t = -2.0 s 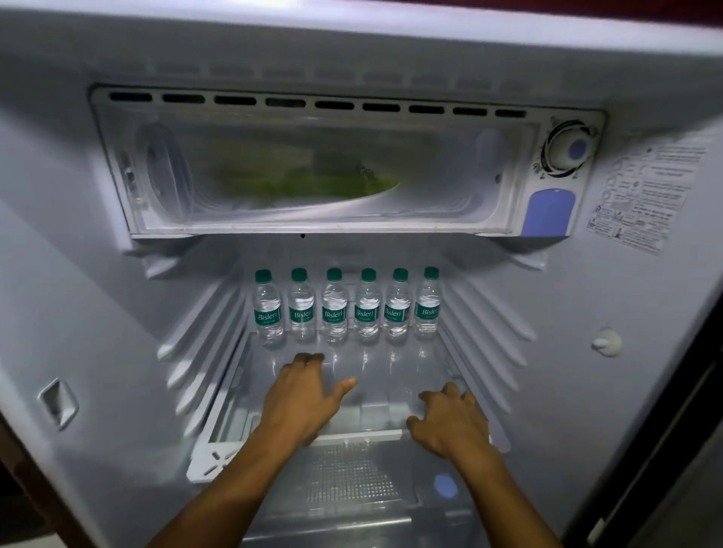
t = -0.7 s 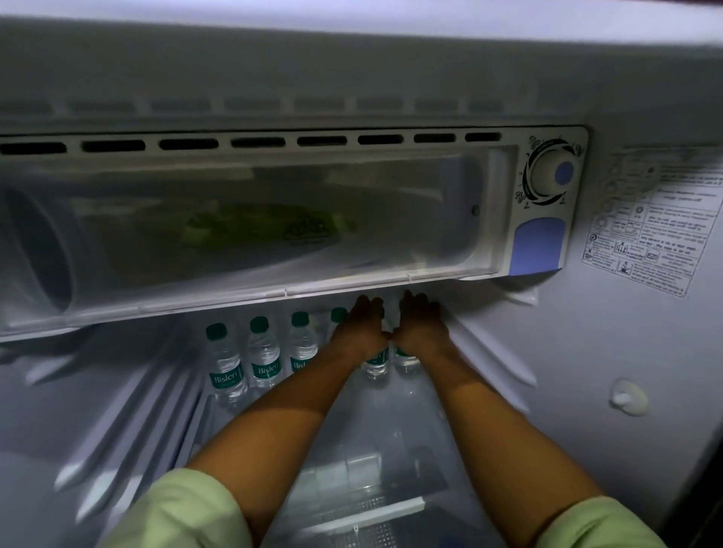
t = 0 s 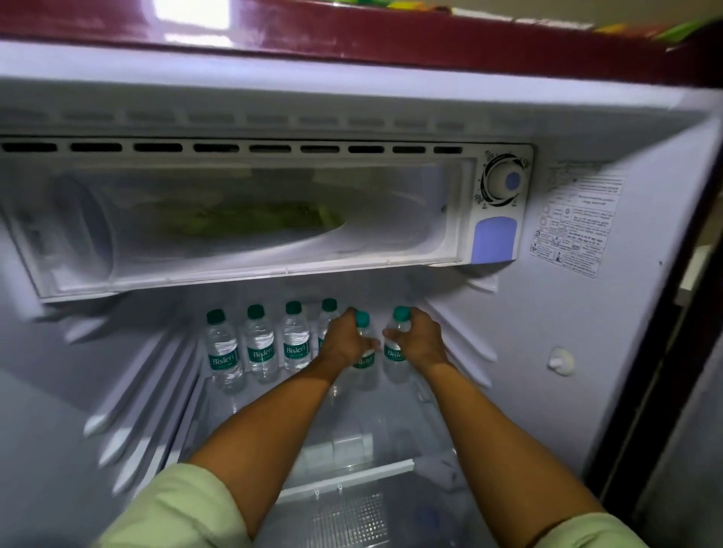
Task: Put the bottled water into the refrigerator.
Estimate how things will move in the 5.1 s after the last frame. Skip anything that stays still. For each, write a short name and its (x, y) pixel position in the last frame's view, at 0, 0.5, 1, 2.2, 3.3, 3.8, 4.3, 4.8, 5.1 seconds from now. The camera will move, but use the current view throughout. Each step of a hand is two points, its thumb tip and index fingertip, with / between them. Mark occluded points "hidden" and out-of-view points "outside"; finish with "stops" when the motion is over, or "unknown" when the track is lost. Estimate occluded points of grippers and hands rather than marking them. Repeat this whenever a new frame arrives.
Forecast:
small water bottle with green cap: (396, 343) (415, 371) (429, 398) (428, 404) (430, 389) stops
small water bottle with green cap: (363, 349) (367, 365) (386, 396) (389, 401) (395, 393) stops
small water bottle with green cap: (328, 330) (328, 330) (328, 330) (328, 330) (328, 330) (332, 336) (331, 334) (330, 340) (332, 351)
small water bottle with green cap: (296, 340) (296, 340) (296, 340) (296, 340) (296, 340) (298, 339) (299, 336) (297, 346) (295, 359)
left hand: (380, 343)/(362, 320) (383, 349)/(363, 329) (407, 384)/(387, 356) (411, 390)/(385, 357) (325, 324)/(309, 309) (305, 315)/(287, 289) (308, 322)/(297, 297) (312, 337)/(292, 315) (308, 341)/(292, 324)
right hand: (385, 329)/(397, 317) (400, 351)/(411, 338) (415, 375)/(421, 351) (421, 386)/(421, 360) (365, 310)/(383, 270) (303, 312)/(332, 275) (313, 328)/(329, 289) (315, 338)/(330, 309) (320, 344)/(329, 315)

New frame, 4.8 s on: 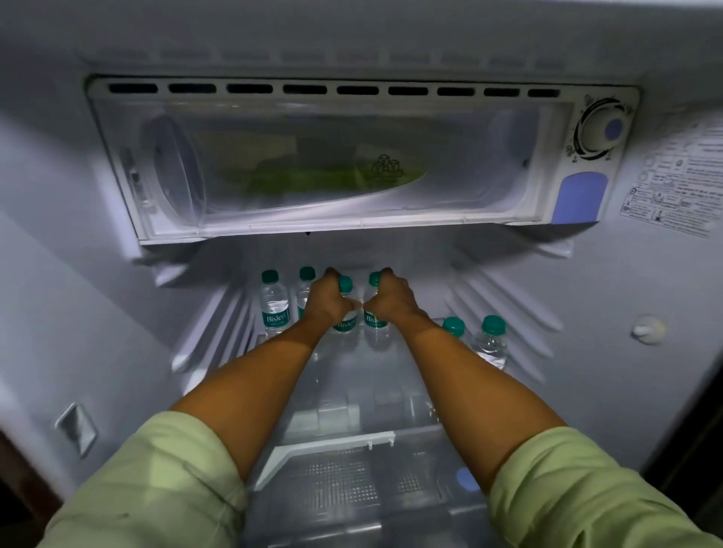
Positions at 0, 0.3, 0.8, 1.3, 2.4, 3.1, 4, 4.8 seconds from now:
small water bottle with green cap: (376, 310) (381, 321) (397, 328) (396, 357) (399, 375) stops
small water bottle with green cap: (345, 313) (346, 327) (359, 343) (359, 374) stops
small water bottle with green cap: (305, 297) (305, 297) (305, 297) (305, 297) (305, 297) (305, 297) (310, 307) (322, 318)
small water bottle with green cap: (275, 307) (275, 307) (275, 307) (275, 307) (275, 307) (275, 307) (276, 309) (279, 327)
left hand: (362, 304)/(342, 282) (360, 307)/(343, 290) (374, 318)/(359, 295) (375, 349)/(356, 320) (381, 359)/(357, 329) (303, 281)/(285, 278) (294, 287)/(269, 259) (289, 300)/(278, 292)
right hand: (365, 306)/(379, 278) (372, 311)/(380, 283) (388, 317)/(396, 281) (390, 353)/(393, 304) (396, 369)/(389, 322) (354, 303)/(353, 267) (301, 302)/(296, 265) (307, 312)/(316, 285)

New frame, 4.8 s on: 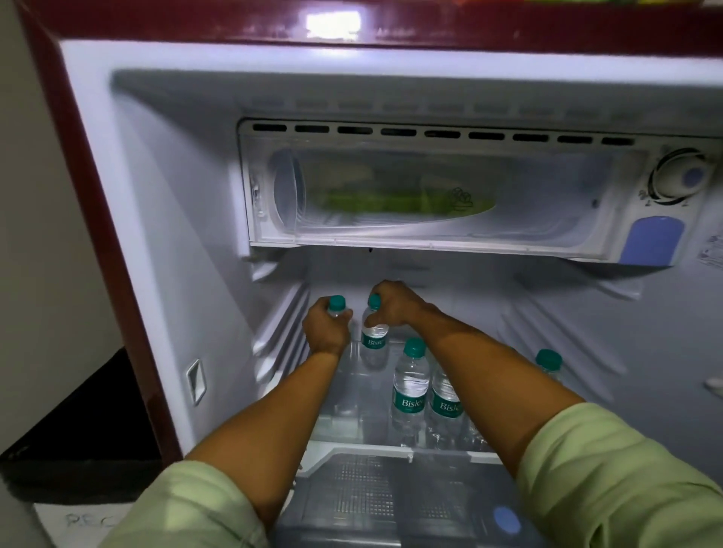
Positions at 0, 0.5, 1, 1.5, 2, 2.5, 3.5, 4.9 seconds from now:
small water bottle with green cap: (374, 332) (375, 335) (365, 368) (361, 386) (360, 391) (361, 391) (359, 389) (344, 378)
small water bottle with green cap: (336, 334) (341, 331) (326, 365) (322, 390) (320, 389) (318, 392) (318, 393) (301, 406)
left hand: (348, 310)/(339, 302) (350, 294)/(337, 288) (339, 329)/(329, 321) (336, 354)/(317, 339) (331, 353)/(316, 339) (330, 357)/(314, 341) (336, 354)/(314, 332) outside
right hand: (363, 323)/(373, 300) (362, 321)/(374, 294) (352, 351)/(364, 325) (349, 373)/(363, 341) (349, 378)/(366, 348) (350, 381)/(363, 346) (342, 376)/(360, 348) (183, 532)/outside

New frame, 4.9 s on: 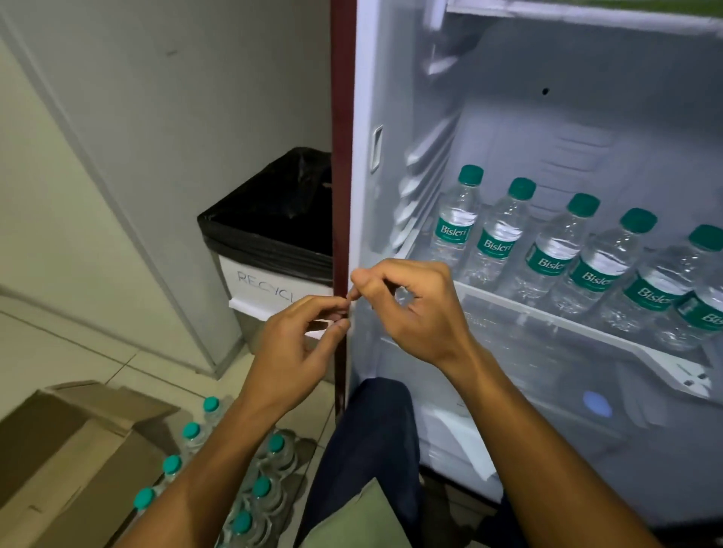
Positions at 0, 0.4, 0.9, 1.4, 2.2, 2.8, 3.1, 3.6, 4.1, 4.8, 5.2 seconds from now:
small water bottle with green cap: hidden (264, 490) (264, 490) (264, 490) (261, 494) (270, 486) (246, 456) (241, 397) (349, 309) (624, 64) (603, 77)
small water bottle with green cap: (281, 454) (281, 454) (281, 454) (281, 454) (277, 452) (289, 447) (283, 426) (305, 377) (427, 294) (617, 117) (638, 96)
left hand: (345, 318)/(351, 300) (282, 354)/(284, 335) (249, 429)/(243, 405) (274, 480)/(266, 448) (277, 497)/(273, 466) (277, 491)/(267, 465) (258, 457)/(242, 435) (255, 403)/(240, 371) (354, 341)/(344, 279) (545, 153)/(553, 65) (529, 135)/(570, 86)
right hand: (359, 267)/(354, 289) (302, 320)/(301, 327) (258, 386)/(251, 364) (264, 432)/(256, 413) (276, 461)/(276, 435) (283, 453)/(292, 432) (277, 434)/(293, 423) (302, 387)/(311, 366) (429, 316)/(433, 264) (585, 162)/(643, 60) (615, 136)/(664, 51)

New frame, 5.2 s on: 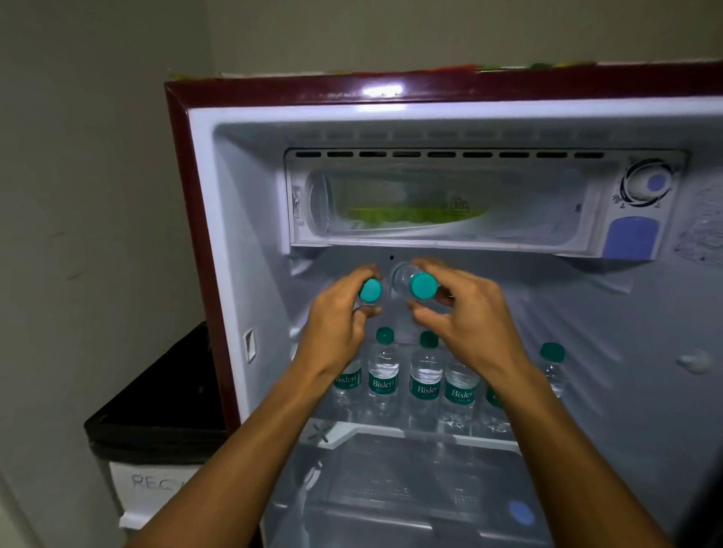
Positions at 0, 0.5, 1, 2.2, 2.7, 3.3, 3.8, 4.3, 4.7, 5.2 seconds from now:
small water bottle with green cap: (371, 290) (375, 286) (361, 307) (359, 320) (360, 318) stops
small water bottle with green cap: (411, 282) (408, 287) (393, 304) (387, 321) (385, 319) stops
left hand: (365, 307)/(376, 278) (385, 280)/(379, 257) (372, 292)/(355, 275) (370, 304)/(357, 293) (368, 295)/(355, 289) (366, 284)/(355, 275) (379, 290)/(369, 271) (300, 367)/(291, 348) (173, 464)/(182, 442) outside
right hand: (409, 305)/(414, 259) (399, 279)/(411, 268) (379, 289)/(396, 270) (375, 305)/(393, 293) (372, 303)/(394, 292) (390, 289)/(388, 272) (386, 296)/(377, 278) (321, 365)/(315, 342) (188, 496)/(185, 445) outside

